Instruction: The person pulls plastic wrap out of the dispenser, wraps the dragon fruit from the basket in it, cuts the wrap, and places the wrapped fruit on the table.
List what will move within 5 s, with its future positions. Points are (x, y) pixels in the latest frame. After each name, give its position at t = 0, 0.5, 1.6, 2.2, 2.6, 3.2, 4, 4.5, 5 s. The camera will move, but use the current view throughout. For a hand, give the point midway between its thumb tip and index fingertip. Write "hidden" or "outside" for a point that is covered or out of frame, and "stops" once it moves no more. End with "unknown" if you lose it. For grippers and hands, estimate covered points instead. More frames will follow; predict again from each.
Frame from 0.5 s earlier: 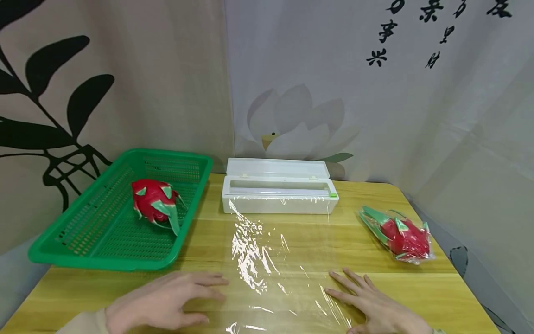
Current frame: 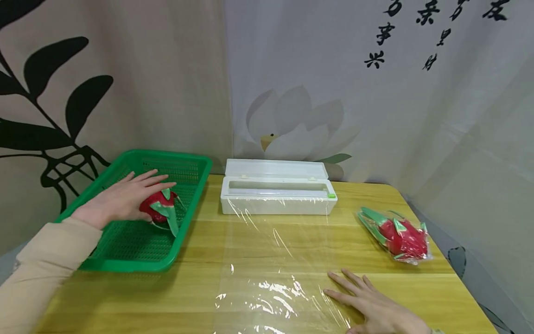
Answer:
red dragon fruit with green leaves: (155, 203) (155, 203) (145, 177) (193, 183) (252, 218) (292, 255) (289, 262) stops
left hand: (160, 204) (152, 206) (140, 181) (187, 186) (244, 219) (286, 257) (287, 264) (257, 283) outside
right hand: (328, 309) (328, 310) (328, 310) (327, 310) (328, 311) (328, 310) (328, 309) (345, 303) (337, 328)

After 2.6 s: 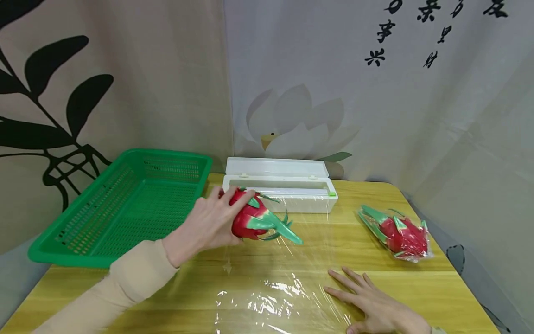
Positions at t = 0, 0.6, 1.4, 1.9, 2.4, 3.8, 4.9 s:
red dragon fruit with green leaves: (253, 216) (293, 253) (289, 260) stops
sheet of clear plastic wrap: (280, 268) (280, 268) (280, 268) (280, 268) (282, 267) (285, 255) (283, 249)
left hand: (245, 218) (287, 255) (288, 262) (258, 280) outside (236, 280) (256, 245)
right hand: (328, 308) (329, 308) (329, 306) (345, 300) (338, 325) (336, 274) (311, 251)

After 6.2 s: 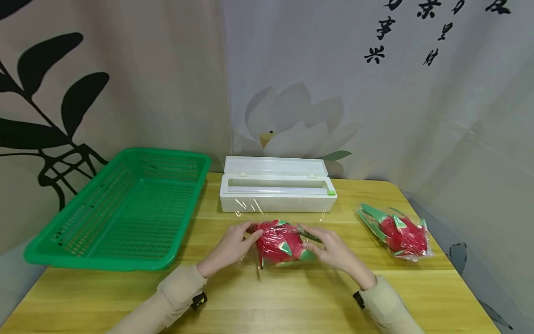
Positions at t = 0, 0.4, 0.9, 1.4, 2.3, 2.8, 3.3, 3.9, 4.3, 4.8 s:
red dragon fruit with green leaves: (281, 242) (282, 236) (287, 226) (287, 225) (290, 221) stops
sheet of clear plastic wrap: (280, 237) (282, 231) (284, 224) (286, 223) (288, 221) stops
left hand: (258, 228) (256, 218) (261, 209) (262, 204) (284, 221) (285, 221) (290, 208) (319, 196) (321, 196) (323, 197)
right hand: (295, 234) (294, 222) (297, 213) (297, 212) (297, 213) (304, 204) (322, 190) stops

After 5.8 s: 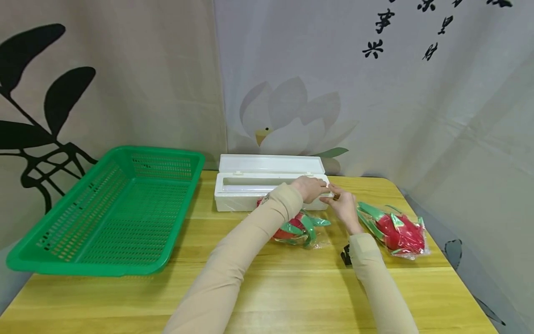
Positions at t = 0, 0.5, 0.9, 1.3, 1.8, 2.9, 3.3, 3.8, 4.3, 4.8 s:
small green slide cutter: (327, 191) (309, 190) (289, 191) (281, 190) (274, 190) hidden hidden hidden (223, 191) (223, 191)
left hand: (318, 193) (300, 196) (287, 192) (279, 193) (273, 194) (222, 188) (222, 194) (231, 195) (246, 207) (256, 218)
right hand: (321, 191) (320, 191) (320, 190) (321, 191) (321, 191) (322, 191) (321, 191) (318, 195) (313, 213) (306, 223)

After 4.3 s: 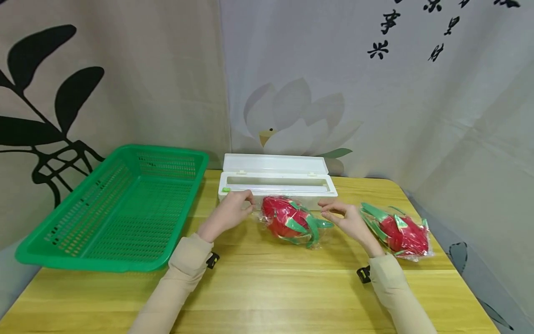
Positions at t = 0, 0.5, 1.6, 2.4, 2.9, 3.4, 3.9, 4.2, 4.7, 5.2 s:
red dragon fruit with green leaves: (290, 220) (290, 220) (288, 233) (290, 232) (285, 234) (285, 231) stops
sheet of clear plastic wrap: (290, 219) (290, 220) (289, 233) (291, 233) (288, 234) (288, 232) (289, 229) (288, 230) (285, 231) (285, 228)
left hand: (250, 205) (259, 217) (257, 220) (264, 231) (264, 227) (263, 231) (266, 229) (266, 228) (259, 228) (264, 225)
right hand: (316, 213) (309, 222) (308, 225) (310, 235) (315, 229) (310, 219) (301, 227) (299, 229) (292, 226) (292, 223)

